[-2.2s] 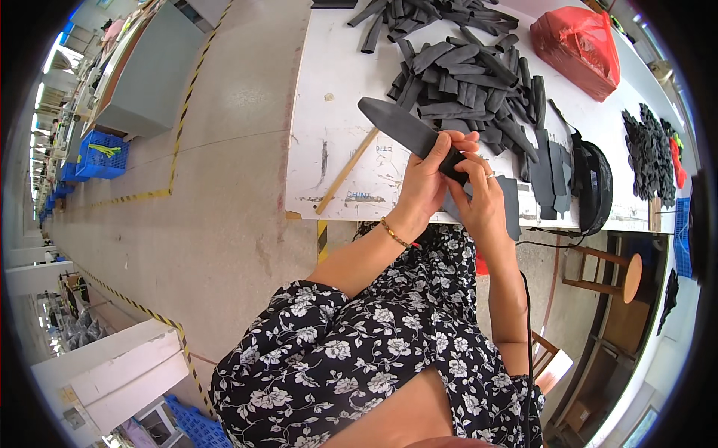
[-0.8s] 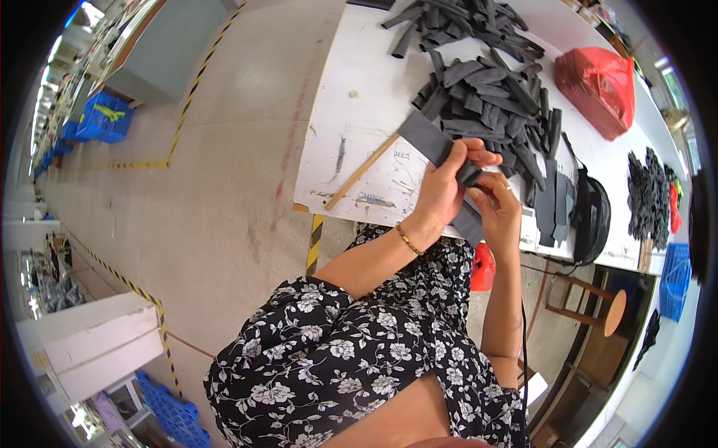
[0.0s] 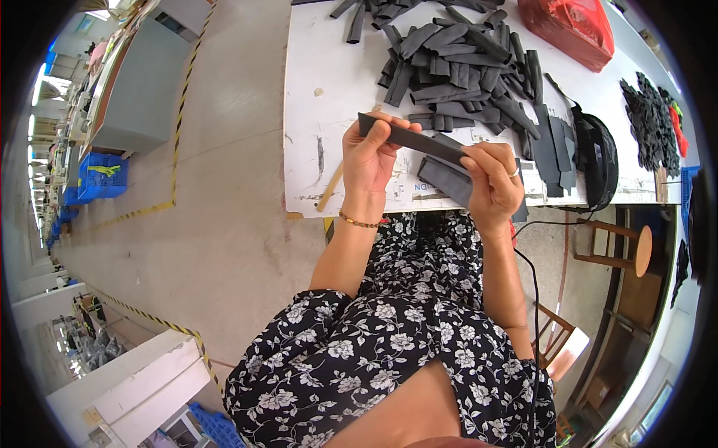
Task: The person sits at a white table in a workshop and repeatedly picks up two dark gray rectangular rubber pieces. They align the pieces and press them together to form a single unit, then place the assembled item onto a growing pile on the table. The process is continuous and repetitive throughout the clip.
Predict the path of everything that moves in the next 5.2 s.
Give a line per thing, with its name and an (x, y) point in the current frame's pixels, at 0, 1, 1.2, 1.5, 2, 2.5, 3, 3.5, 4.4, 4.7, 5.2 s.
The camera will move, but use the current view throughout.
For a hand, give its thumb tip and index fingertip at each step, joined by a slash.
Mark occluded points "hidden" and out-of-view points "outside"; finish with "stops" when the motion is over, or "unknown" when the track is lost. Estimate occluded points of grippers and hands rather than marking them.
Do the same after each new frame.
dark gray fabric sleeve: (417, 142) (430, 136) (430, 136) (429, 140) (453, 184) stops
dark gray fabric sleeve: hidden hidden hidden hidden hidden hidden hidden (430, 97) (399, 124) (386, 114) (399, 120)
flat black rubber strip: hidden hidden hidden hidden (511, 181) (511, 181) (507, 175) (528, 160) (460, 162) (457, 163) (459, 147)
left hand: (379, 124)/(387, 118) (367, 108)/(377, 100) (399, 124)/(407, 130) (409, 133)/(413, 138) (430, 184)/(418, 174) (422, 160)/(415, 147) (443, 83)/(439, 79) (425, 102)/(418, 100) (400, 111)/(409, 111) (402, 109)/(401, 110) (407, 111)/(409, 107)
right hand: (464, 155)/(468, 149) (473, 165)/(475, 156) (472, 179)/(462, 160) (482, 166)/(482, 149) (482, 198)/(486, 193) (484, 199)/(499, 193) (502, 184)/(515, 181) (529, 179)/(528, 169) (463, 176)/(465, 149) (462, 179)/(463, 151) (467, 159)/(462, 139)

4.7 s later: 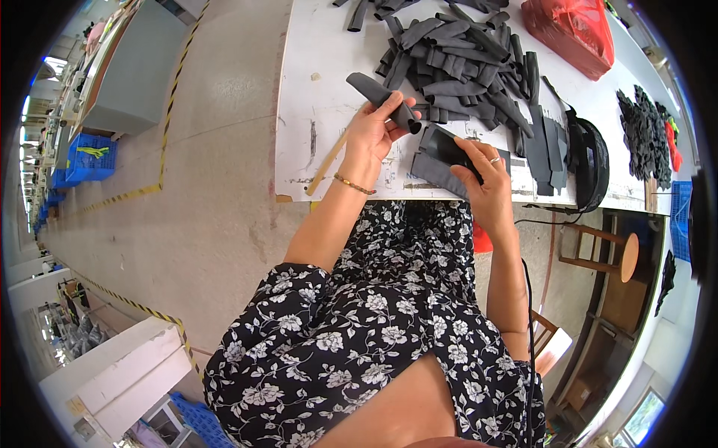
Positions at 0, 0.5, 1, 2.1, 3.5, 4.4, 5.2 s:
dark gray fabric sleeve: (384, 101) (396, 106) (398, 107) (377, 106) (396, 120) (396, 115) (423, 146)
flat black rubber strip: (453, 151) (456, 135) (459, 137) (431, 144) hidden hidden hidden
left hand: (400, 96)/(398, 98) (405, 98)/(408, 95) (409, 104)/(412, 92) (410, 105)/(427, 106) (388, 99)/(410, 100) (383, 92)/(413, 83) (383, 113)/(388, 107)
right hand: (456, 168)/(460, 140) (463, 148)/(459, 129) (465, 148)/(460, 129) (433, 161)/(439, 143) (438, 155)/(444, 152) (466, 132)/(462, 135) (460, 169)/(464, 162)

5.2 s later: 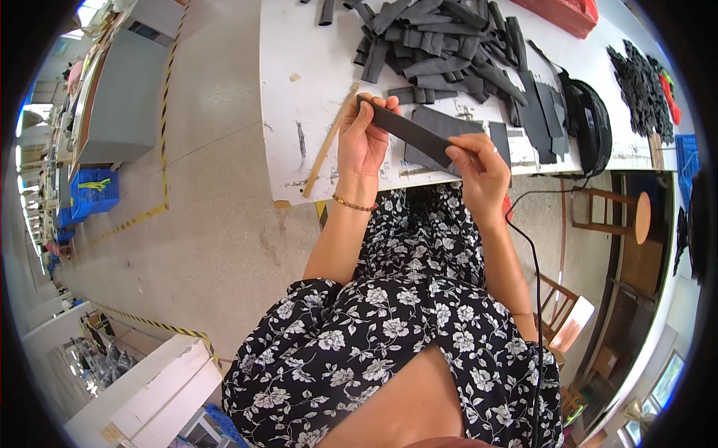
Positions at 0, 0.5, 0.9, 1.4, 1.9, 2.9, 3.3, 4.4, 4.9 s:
dark gray fabric sleeve: (408, 132) (439, 157) stops
dark gray fabric sleeve: hidden hidden hidden (414, 60) (392, 72) (401, 86) (405, 95) (381, 91) (390, 95)
flat black rubber strip: (499, 142) (499, 142) (495, 143) (528, 111) (456, 129) (462, 127) (473, 121) (435, 130) (437, 129)
left hand: (363, 104)/(367, 97) (390, 85)/(388, 81) (437, 65)/(435, 58) (409, 58)/(415, 66) (386, 62)/(400, 76) (407, 80)/(412, 78) (409, 88)/(416, 83) (419, 95)/(433, 94) (406, 86)/(424, 83)
right hand: (451, 150)/(454, 142) (485, 161)/(493, 156) (486, 156)/(496, 155) (519, 127)/(525, 123) (440, 140)/(466, 129) (469, 138)/(469, 125) (477, 135)/(477, 121) (434, 148)/(443, 130) (445, 149)/(452, 136)

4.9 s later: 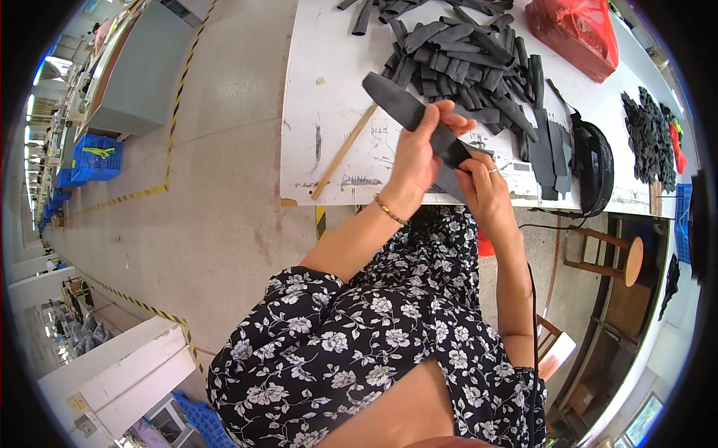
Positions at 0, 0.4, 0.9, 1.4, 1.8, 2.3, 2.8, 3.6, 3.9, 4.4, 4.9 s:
dark gray fabric sleeve: (413, 115) (410, 119) (417, 124) (417, 123) (412, 121) (421, 131) (436, 164) (450, 183) stops
dark gray fabric sleeve: hidden hidden hidden hidden hidden hidden hidden hidden (444, 78) (431, 105) (431, 114)
left hand: (431, 109)/(448, 109) (428, 110)/(445, 110) (425, 107)/(442, 106) (423, 109)/(443, 107) (418, 106)/(440, 102) (403, 114)/(426, 90) (394, 125)/(399, 121) (460, 114)/(457, 107) (439, 82)/(434, 82) (424, 99)/(437, 105) (432, 112)/(439, 107)
right hand: (458, 174)/(466, 163) (453, 165)/(457, 158) (461, 161)/(464, 158) (459, 161)/(461, 157) (453, 154)/(457, 150) (463, 152)/(470, 148) (468, 174)/(468, 175) (547, 160)/(558, 154) (530, 152)/(550, 149) (521, 165)/(532, 163) (505, 176)/(507, 173)

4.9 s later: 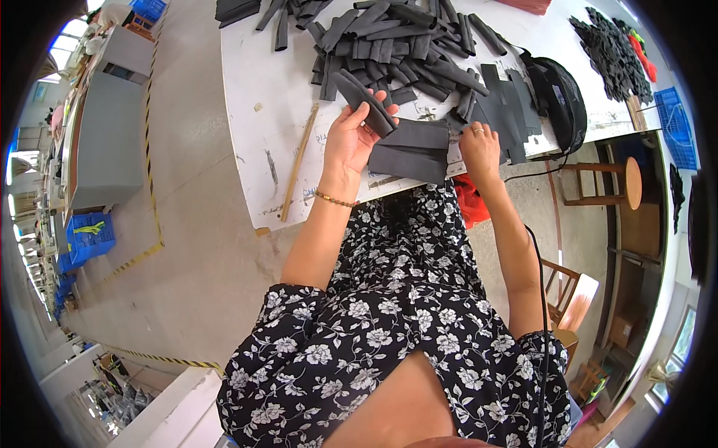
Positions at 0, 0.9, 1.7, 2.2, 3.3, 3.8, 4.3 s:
dark gray fabric sleeve: (365, 103) (370, 109) (360, 111) (317, 96) (325, 105) (334, 114) (343, 118)
flat black rubber strip: (468, 116) (428, 120) (412, 124) (397, 133) (391, 139) (398, 136) hidden
left hand: (364, 101)/(371, 93) (369, 102)/(374, 97) (363, 102)/(370, 101) (368, 96)/(381, 86) (363, 99)/(384, 114) (326, 88)/(350, 83) (343, 101)/(366, 98)
right hand: (467, 137)/(468, 134) (433, 130)/(444, 123) (428, 133)/(419, 119) (397, 147)/(400, 112) (397, 157)/(399, 150) (398, 151)/(402, 143) (399, 140)/(400, 136)

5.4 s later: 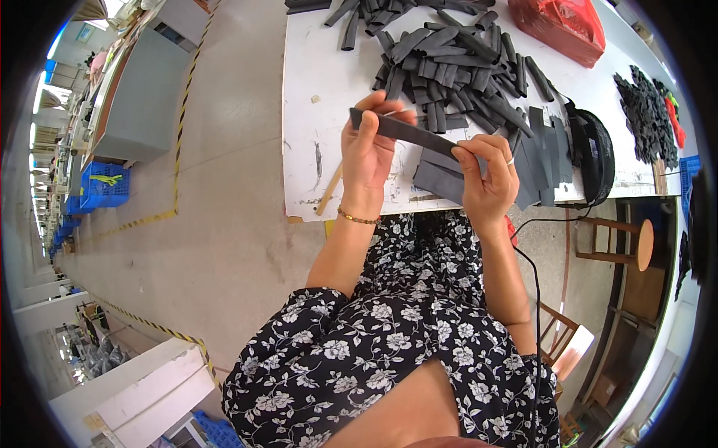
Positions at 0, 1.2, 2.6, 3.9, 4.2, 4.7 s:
dark gray fabric sleeve: (406, 132) (438, 120) (449, 186) (443, 186) stops
flat black rubber strip: hidden hidden hidden (475, 157) (459, 154) (450, 150)
left hand: (368, 114)/(383, 100) (432, 153)/(431, 161) (424, 176)/(416, 167) (397, 113)/(400, 110) (393, 110)/(399, 113) (407, 117)/(409, 120)
right hand: (456, 149)/(466, 142) (459, 150)/(446, 145) (474, 193)/(481, 188) (462, 174)/(481, 166) (460, 170)/(462, 141) (457, 164)/(452, 142)

